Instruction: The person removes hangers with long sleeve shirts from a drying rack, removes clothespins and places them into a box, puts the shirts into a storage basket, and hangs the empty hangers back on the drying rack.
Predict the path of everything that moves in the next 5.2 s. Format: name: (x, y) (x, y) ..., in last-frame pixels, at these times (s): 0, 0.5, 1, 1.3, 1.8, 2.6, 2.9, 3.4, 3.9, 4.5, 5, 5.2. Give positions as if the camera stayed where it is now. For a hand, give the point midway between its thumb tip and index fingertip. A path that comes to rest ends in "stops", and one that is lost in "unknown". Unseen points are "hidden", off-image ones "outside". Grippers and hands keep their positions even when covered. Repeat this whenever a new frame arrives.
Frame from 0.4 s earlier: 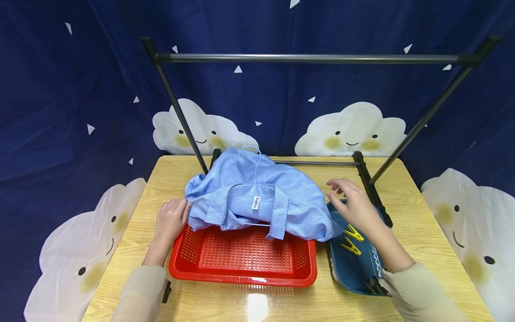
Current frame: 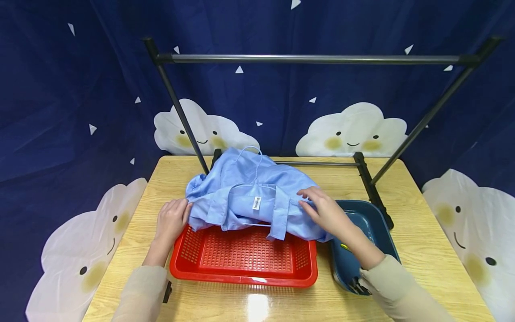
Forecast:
light blue wire hanger: (257, 185) (257, 185) (257, 185) (257, 185) (257, 183) (255, 180) (255, 180) (254, 179) (252, 179) (249, 180) stops
left hand: (191, 206) (193, 204) (209, 197) (218, 196) (220, 195) (230, 189) (230, 189) (229, 189) (229, 188) (223, 187) stops
right hand: (301, 199) (296, 201) (296, 200) (296, 200) (297, 198) (295, 197) (292, 195) (275, 190) (281, 193) (306, 189) (318, 192) (319, 193)

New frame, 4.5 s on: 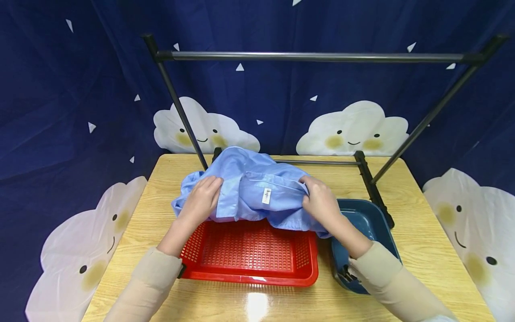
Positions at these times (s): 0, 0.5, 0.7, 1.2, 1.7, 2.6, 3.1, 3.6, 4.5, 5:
light blue wire hanger: (249, 179) (248, 179) (247, 179) (242, 175) (236, 170) (233, 169) (233, 170) (238, 174) (240, 174) (242, 175)
left hand: (223, 186) (222, 185) (221, 185) (215, 180) (206, 173) (204, 171) (209, 173) (216, 175) (218, 175) (221, 177)
right hand: (307, 188) (319, 191) (320, 192) (316, 193) (310, 188) (292, 191) (277, 214) (267, 229) (283, 193) (293, 174)

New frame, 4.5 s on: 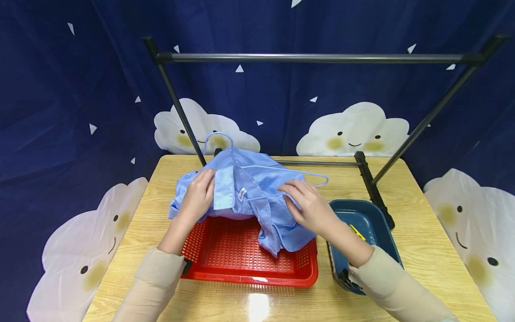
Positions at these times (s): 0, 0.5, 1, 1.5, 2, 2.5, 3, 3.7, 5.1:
light blue wire hanger: (240, 175) (241, 176) (244, 179) (245, 181) (249, 181) (261, 178) (276, 174) (298, 171) (327, 160)
left hand: (218, 176) (220, 178) (223, 178) (224, 179) (221, 177) (210, 174) (197, 173) (188, 171) (246, 180)
right hand: (283, 194) (293, 175) (292, 178) (293, 179) (298, 179) (312, 176) (326, 174) (344, 172) (372, 172)

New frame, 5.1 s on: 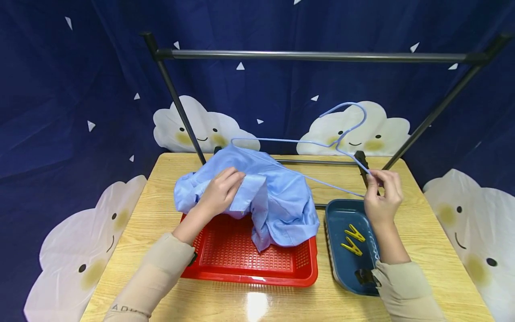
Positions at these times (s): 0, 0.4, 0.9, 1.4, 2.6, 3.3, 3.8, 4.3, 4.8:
light blue wire hanger: (328, 159) (328, 160) (329, 161) (327, 161) (329, 159) (339, 152) (350, 142) (371, 119) (386, 100)
left hand: (246, 179) (270, 197) (277, 217) (278, 227) (266, 205) (202, 145) (192, 134) stops
right hand: (373, 172) (373, 173) (373, 173) (371, 173) (373, 172) (385, 167) (397, 158) (422, 137) (434, 122)

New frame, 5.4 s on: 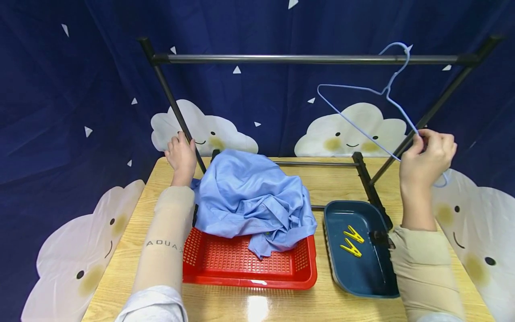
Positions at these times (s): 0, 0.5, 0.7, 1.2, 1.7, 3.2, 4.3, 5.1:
light blue wire hanger: (379, 110) (377, 117) (375, 117) (370, 117) stops
left hand: (190, 136) (190, 136) (190, 136) (190, 136) (190, 136) (220, 149) (232, 182) (232, 185)
right hand: (422, 132) (416, 138) (414, 139) (407, 141) (403, 143) (318, 164) (289, 188) (294, 189)

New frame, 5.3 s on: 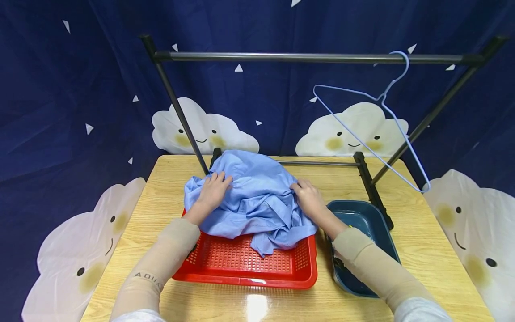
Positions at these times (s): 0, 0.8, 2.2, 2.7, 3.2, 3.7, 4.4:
left hand: (233, 184) (228, 177) (228, 180) (240, 195) (243, 208) (241, 214) (240, 216)
right hand: (297, 189) (291, 184) (275, 211) (272, 219) (274, 221) (274, 224) (273, 226)

